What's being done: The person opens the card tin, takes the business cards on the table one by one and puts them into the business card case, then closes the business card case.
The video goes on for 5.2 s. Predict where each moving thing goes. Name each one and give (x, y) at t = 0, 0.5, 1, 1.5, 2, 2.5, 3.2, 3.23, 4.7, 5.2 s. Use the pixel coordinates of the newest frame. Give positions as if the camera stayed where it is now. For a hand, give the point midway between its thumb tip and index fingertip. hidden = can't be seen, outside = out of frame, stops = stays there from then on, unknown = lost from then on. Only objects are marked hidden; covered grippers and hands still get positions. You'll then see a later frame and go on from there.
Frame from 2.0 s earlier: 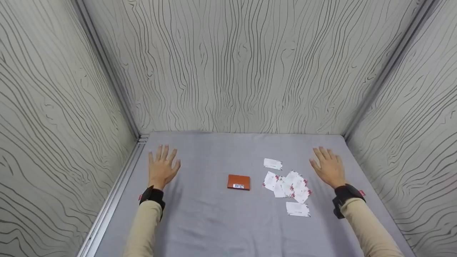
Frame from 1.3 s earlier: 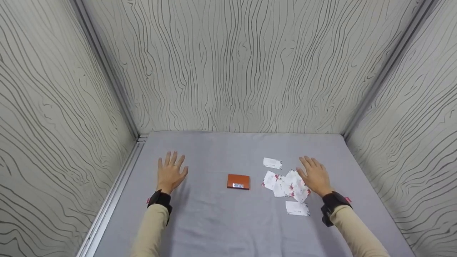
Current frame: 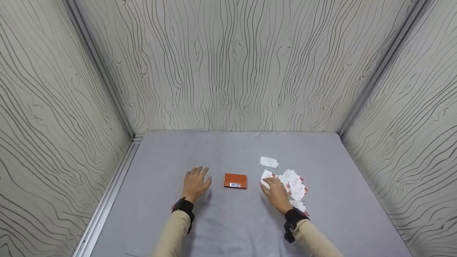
left hand: (214, 179) (224, 184) (229, 188) (230, 192) (231, 195) (232, 197) (233, 191) (233, 190) (232, 195) (233, 198)
right hand: (268, 189) (257, 193) (252, 195) (252, 195) (252, 198) (253, 200) (252, 200) (252, 200) (249, 203) (250, 204)

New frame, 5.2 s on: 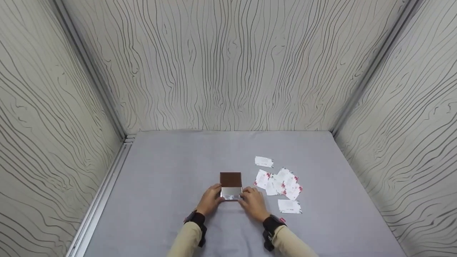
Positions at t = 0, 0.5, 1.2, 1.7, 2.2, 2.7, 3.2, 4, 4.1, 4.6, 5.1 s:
white business card with dark corner pattern: (289, 206) (289, 206) (289, 206) (289, 206) (289, 206) (289, 206) (289, 207) (292, 209) (292, 209) (288, 208) (276, 206)
right hand: (245, 204) (246, 203) (260, 204) (272, 206) (279, 209) (287, 211) (289, 212) (291, 209) (291, 208) (286, 203) (279, 200)

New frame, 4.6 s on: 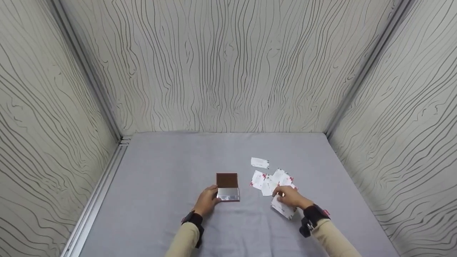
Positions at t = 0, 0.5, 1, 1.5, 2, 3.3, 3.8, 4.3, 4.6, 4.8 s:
white business card with dark corner pattern: (283, 208) (271, 206) (258, 201) (245, 195) (234, 186) (228, 189) stops
right hand: (281, 203) (275, 200) (263, 195) (253, 192) (248, 188) (241, 191) (241, 191) (241, 193) stops

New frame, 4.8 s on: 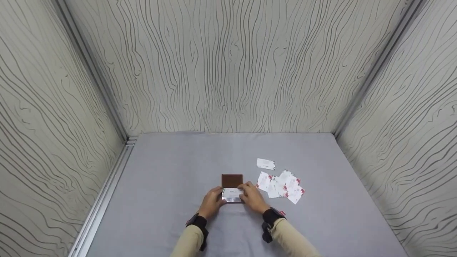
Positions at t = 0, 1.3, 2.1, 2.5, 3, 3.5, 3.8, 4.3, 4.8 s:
right hand: (245, 198) (243, 201) (244, 202) (247, 200) (258, 197) (266, 197) (272, 196) (283, 193) (292, 194)

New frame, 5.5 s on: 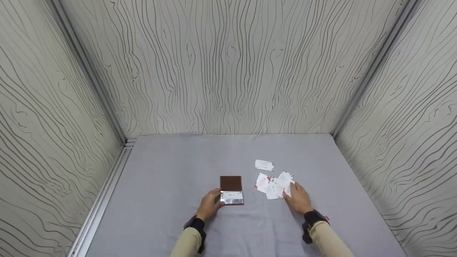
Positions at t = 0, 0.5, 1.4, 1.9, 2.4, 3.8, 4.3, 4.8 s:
white business card with red flowers: (290, 188) (290, 189) (290, 189) (286, 188) (284, 188) (273, 187) (267, 187) (260, 186)
right hand: (294, 195) (294, 196) (293, 195) (293, 191) (292, 188) (282, 189) (275, 189) (269, 188)

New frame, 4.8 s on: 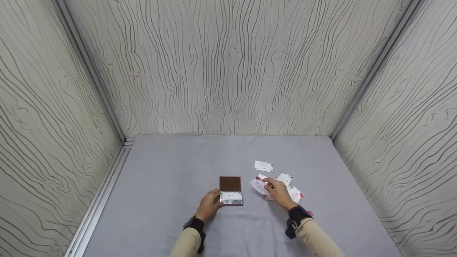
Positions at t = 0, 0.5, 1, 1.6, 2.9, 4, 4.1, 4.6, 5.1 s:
white business card with red flowers: (260, 186) (252, 187) (245, 188) (234, 189) (230, 194) stops
right hand: (269, 189) (263, 190) (258, 192) (246, 193) (239, 198) (238, 203) (238, 203) (239, 203) (252, 199)

